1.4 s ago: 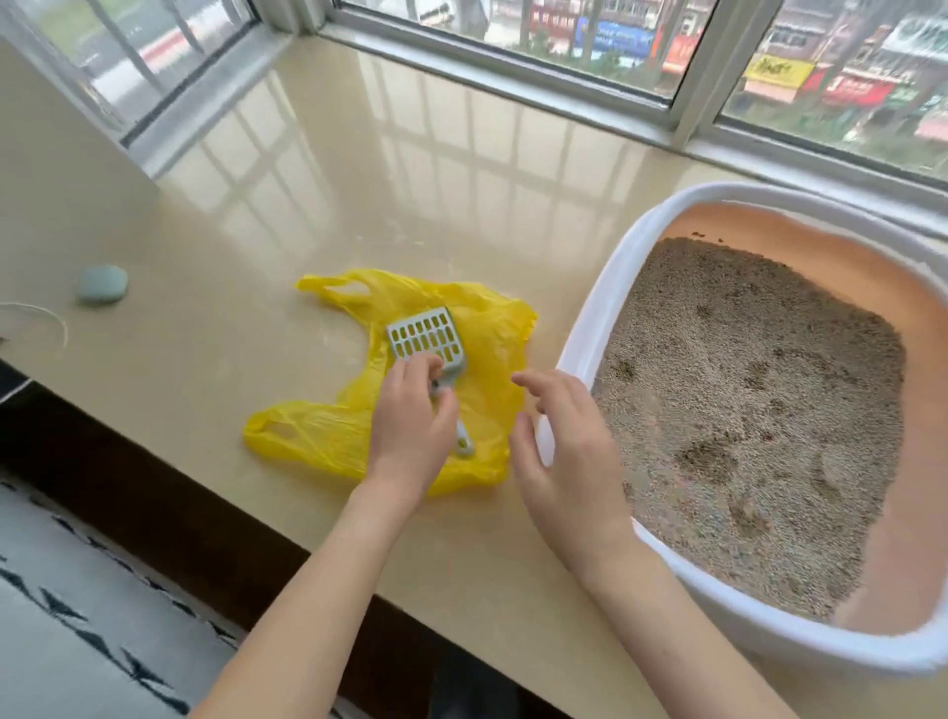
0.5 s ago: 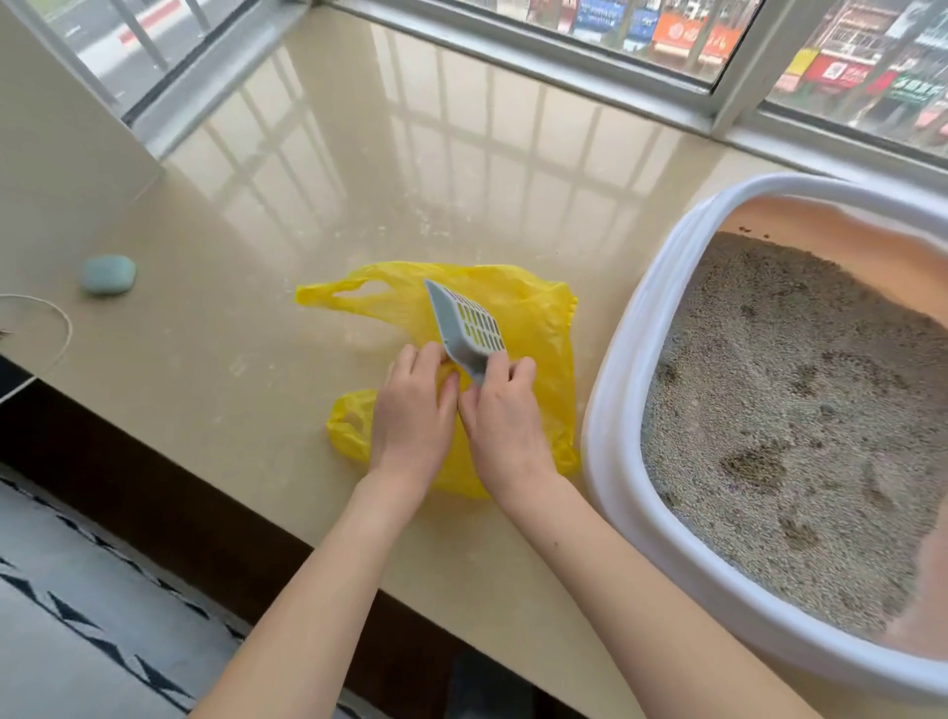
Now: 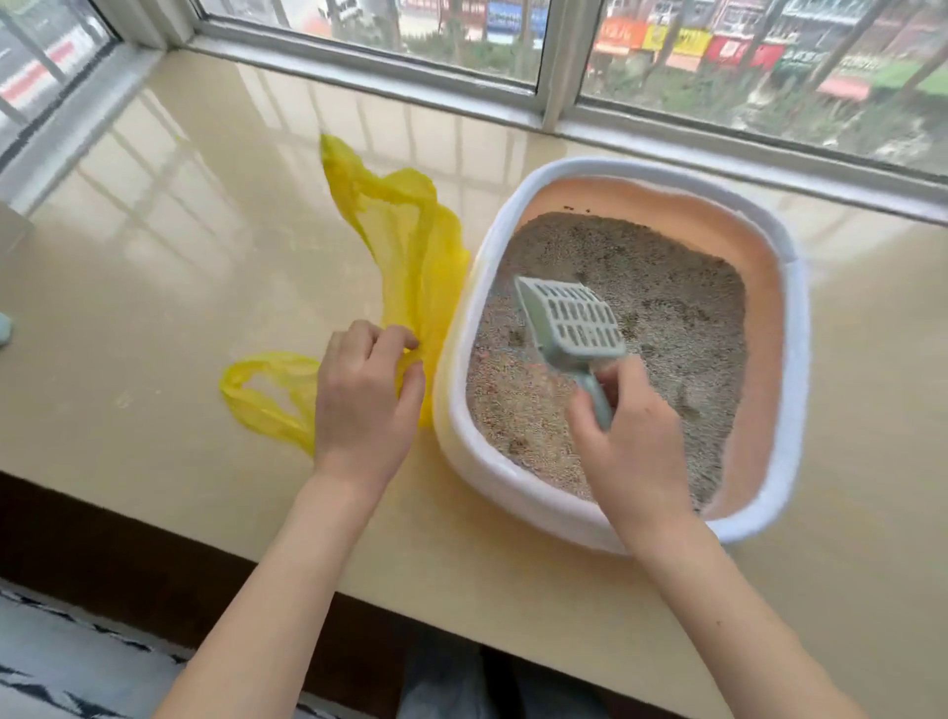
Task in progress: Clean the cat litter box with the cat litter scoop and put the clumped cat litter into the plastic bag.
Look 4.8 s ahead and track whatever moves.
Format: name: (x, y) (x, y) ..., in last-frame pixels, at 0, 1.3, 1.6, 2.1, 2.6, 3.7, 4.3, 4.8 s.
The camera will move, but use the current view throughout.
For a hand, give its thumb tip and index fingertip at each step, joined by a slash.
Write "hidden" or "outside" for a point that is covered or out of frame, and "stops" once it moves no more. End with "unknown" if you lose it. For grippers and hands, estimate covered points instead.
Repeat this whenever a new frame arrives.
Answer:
gray-blue slotted litter scoop: (575, 335) (733, 520) stops
yellow plastic bag: (388, 304) (588, 287) (492, 316) (445, 284) (679, 402) hidden (610, 391) (712, 648)
left hand: (410, 361)/(410, 345) (602, 410)/(593, 353) (411, 244)/(359, 221) (258, 50)/(248, 34) (599, 107)/(650, 12) unknown
right hand: (575, 391)/(589, 390) (607, 363)/(585, 353) (577, 282)/(549, 288) (771, 278)/(665, 243) outside/(723, 53) unknown

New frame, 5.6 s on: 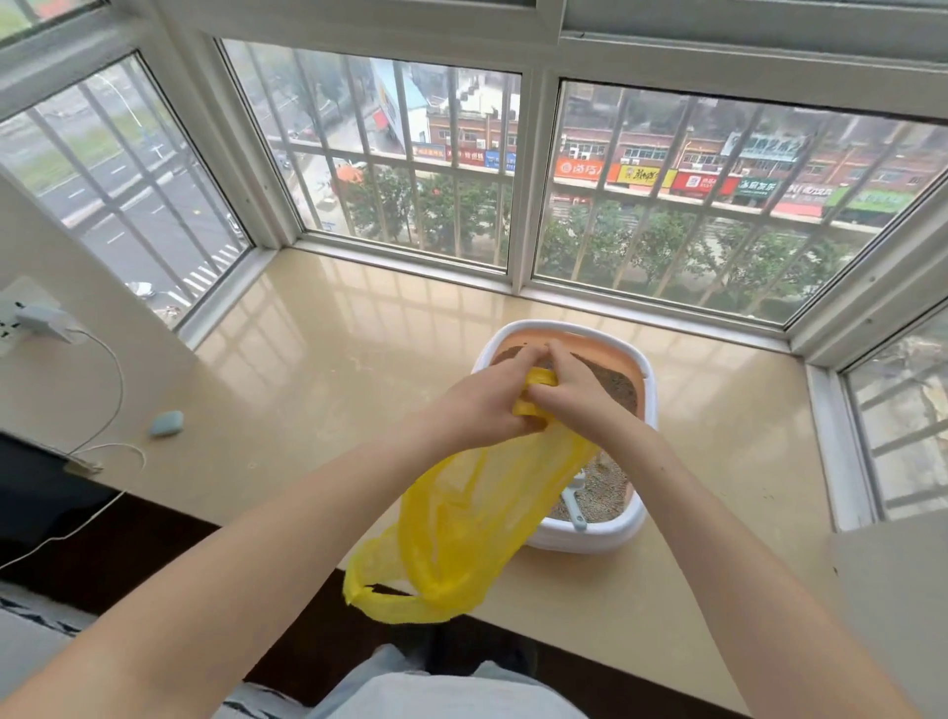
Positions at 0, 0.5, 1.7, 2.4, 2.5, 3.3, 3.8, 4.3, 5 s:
gray-blue slotted litter scoop: (570, 491) (570, 491) (570, 491) (570, 491) (570, 491) (570, 491) (570, 491) (570, 491) (558, 472)
yellow plastic bag: (471, 511) (508, 465) (484, 401) (456, 392) (452, 394) (416, 372) (418, 390) stops
left hand: (539, 421)/(547, 354) (491, 361)/(481, 360) (425, 377)/(428, 367) (396, 378)/(399, 367) (402, 378)/(398, 368) (364, 413)/(363, 423) (381, 432)/(382, 445) (399, 435)/(372, 421) (443, 432)/(420, 405)
right hand: (526, 391)/(531, 370) (518, 430)/(531, 416) (535, 406)/(552, 409) (538, 413)/(545, 408) (521, 402)/(529, 402) (391, 392)/(388, 390) (417, 421)/(430, 410) (418, 424)/(415, 410) (551, 483)/(580, 459)

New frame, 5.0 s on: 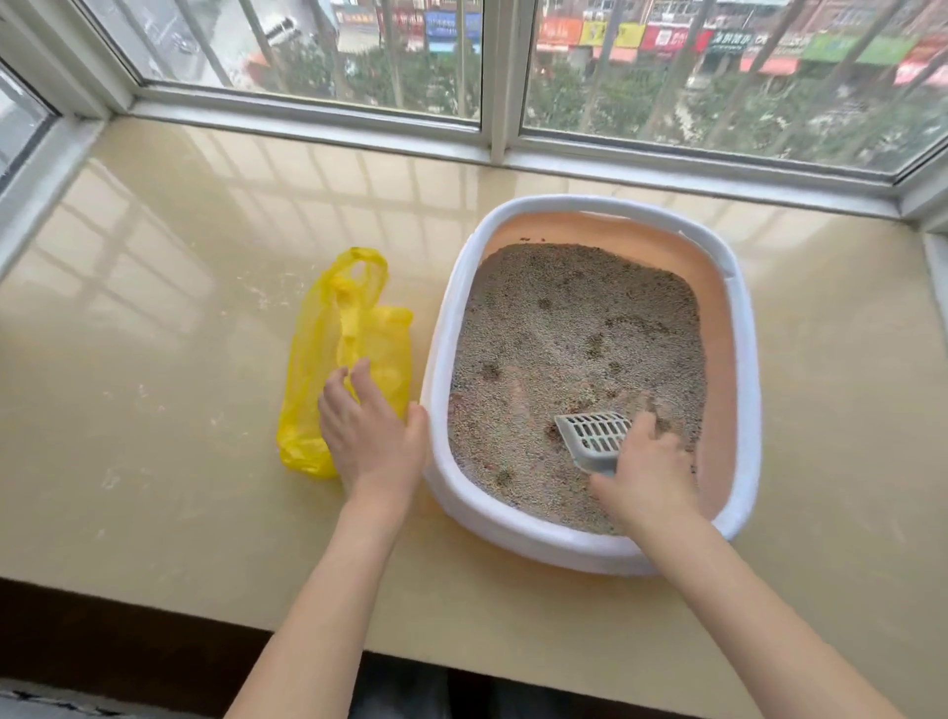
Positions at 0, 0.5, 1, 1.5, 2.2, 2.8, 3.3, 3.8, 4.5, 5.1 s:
gray-blue slotted litter scoop: (601, 445) (624, 409) (634, 441) (623, 450) (616, 436) (612, 404) (601, 369) (504, 366) (543, 292) (577, 410)
yellow plastic bag: (344, 359) (363, 369) (342, 378) stops
left hand: (409, 409)/(362, 368) (400, 416)/(401, 378) (411, 411)/(398, 372) (400, 401)/(413, 378) (447, 401)/(432, 362) stops
right hand: (600, 472)/(643, 427) (653, 431)/(656, 436) (683, 441)/(693, 453) (670, 444)/(672, 452) (661, 437)/(676, 452) (655, 404)/(663, 420) (640, 366)/(652, 395) (543, 372)/(519, 347) (579, 315)/(562, 301) (614, 442)/(580, 393)

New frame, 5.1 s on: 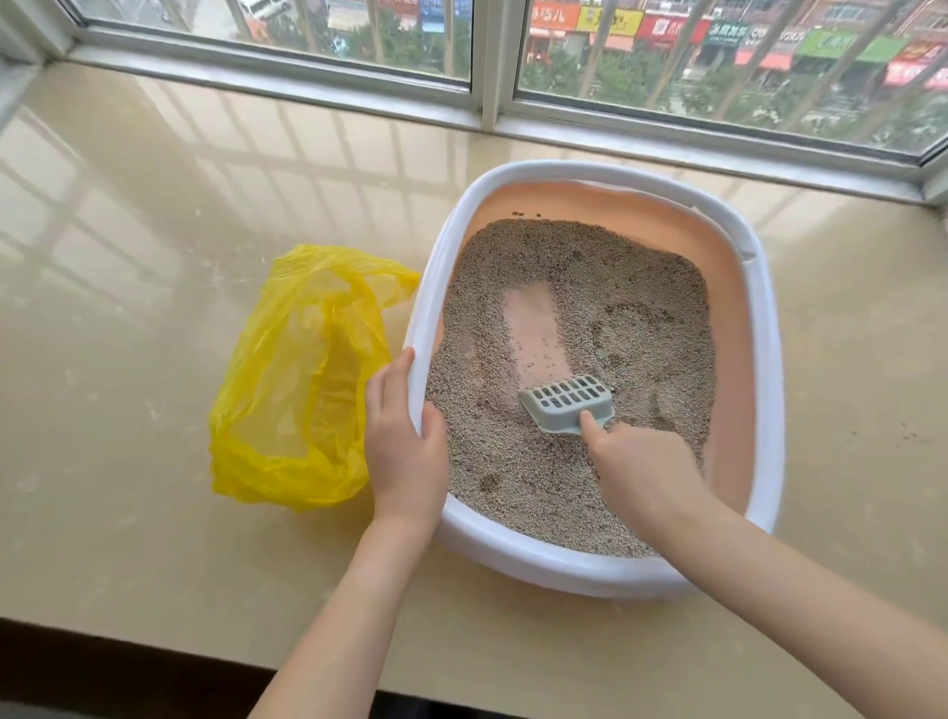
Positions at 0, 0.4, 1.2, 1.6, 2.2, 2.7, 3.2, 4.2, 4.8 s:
gray-blue slotted litter scoop: (572, 406) (646, 286) (623, 318) (569, 264) (646, 307) (635, 421) (582, 379) (546, 410) (584, 452)
left hand: (423, 401)/(405, 351) (479, 375)/(489, 330) (489, 357)/(493, 339) (488, 356)/(490, 342) (490, 356)/(492, 348) (486, 357)/(490, 351) (485, 356)/(490, 353) (483, 345)/(486, 346) (486, 347)/(489, 350)
right hand: (616, 446)/(578, 388) (687, 323)/(668, 303) (673, 364)/(646, 316) (613, 297)/(586, 271) (692, 354)/(670, 314) (639, 474)/(628, 463) (656, 417)/(605, 385) (570, 381)/(591, 380) (589, 415)/(626, 404)

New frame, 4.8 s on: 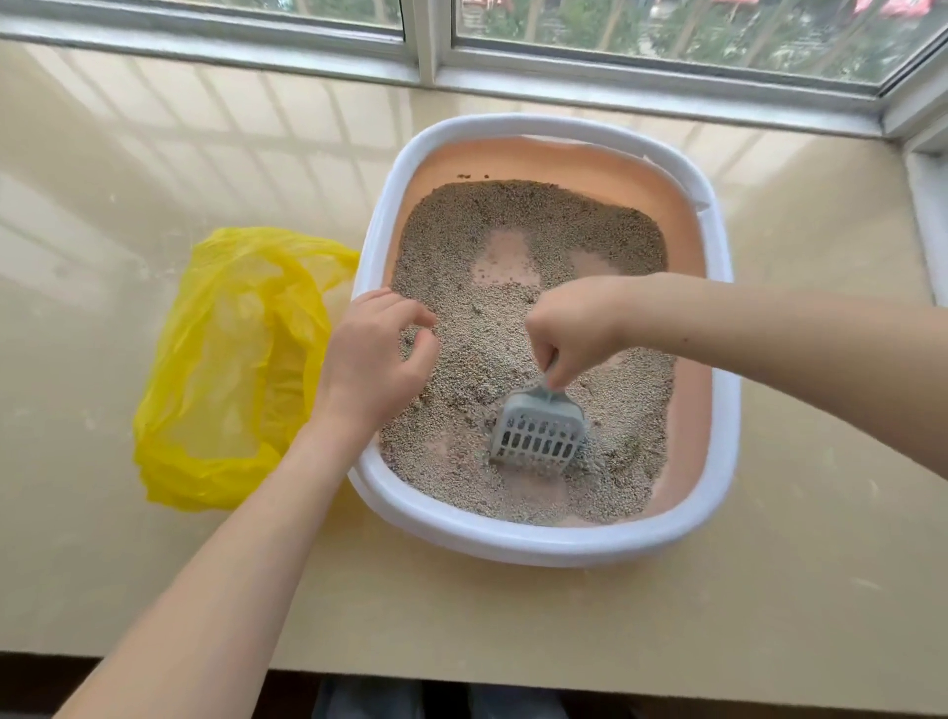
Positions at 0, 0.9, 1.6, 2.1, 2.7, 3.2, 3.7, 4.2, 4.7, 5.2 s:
gray-blue slotted litter scoop: (541, 426) (574, 420) (467, 394) (469, 375) (525, 347) (516, 347) (510, 341) (462, 357) (355, 310) (224, 363)
left hand: (428, 325)/(434, 328) (421, 326)/(432, 328) (401, 317)/(428, 320) (387, 316)/(406, 263) (387, 320)/(406, 265) (388, 322)/(407, 267) (388, 328)/(413, 282) (197, 340)/(122, 293) (175, 361)/(163, 348) (178, 371)/(171, 359)
right hand: (544, 386)/(579, 372) (598, 411)/(636, 418) (495, 393)/(506, 424) (493, 378)/(496, 408) (562, 371)/(557, 401) (555, 372)/(551, 406) (548, 372)/(550, 410) (505, 378)/(509, 421) (402, 341)/(414, 386) (271, 388)/(269, 388)

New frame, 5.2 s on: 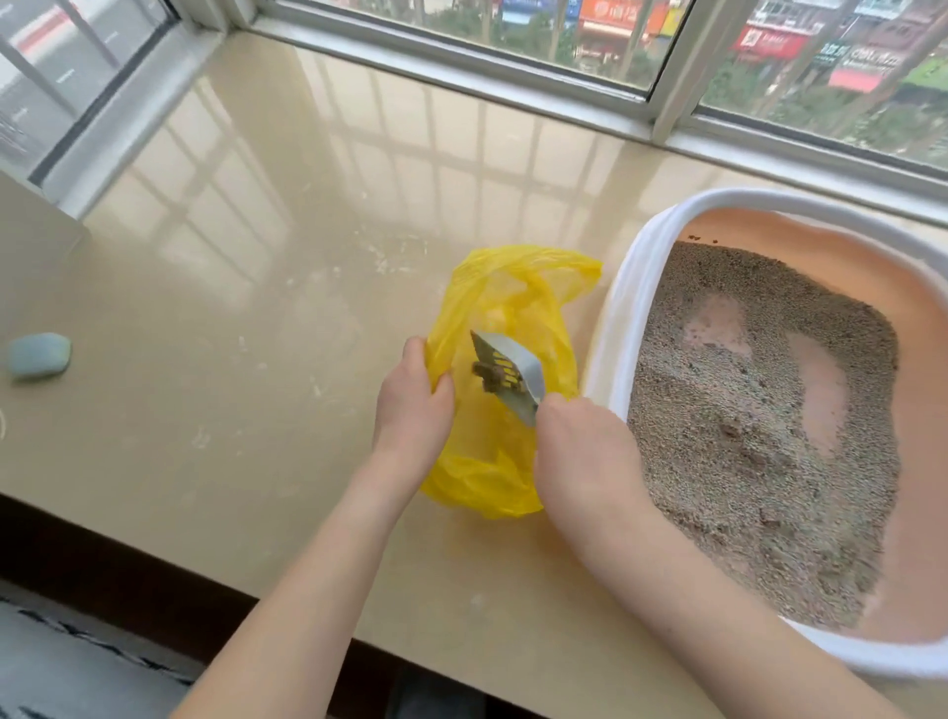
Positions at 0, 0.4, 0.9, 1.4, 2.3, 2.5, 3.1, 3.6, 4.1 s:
gray-blue slotted litter scoop: (512, 377) (527, 371) (761, 347) (862, 530) (654, 463) (658, 453) (683, 427) (722, 425) (731, 409)
yellow plastic bag: (501, 378) (494, 378) (526, 380) (532, 379) (527, 383) (523, 383) (524, 382) (528, 381) (538, 385)
left hand: (446, 370)/(438, 358) (441, 376)/(435, 353) (478, 381)/(448, 336) (483, 389)/(450, 346) (473, 393)/(443, 349) (471, 397)/(442, 351) (469, 395)/(442, 348) (473, 391)/(448, 346) (476, 388)/(465, 347)
right hand: (559, 412)/(545, 410) (567, 409)/(564, 430) (801, 407)/(784, 428) (935, 526)/outside (695, 461)/(697, 490) (695, 453)/(704, 486) (729, 445)/(718, 462) (774, 450)/(767, 483) (788, 440)/(780, 472)

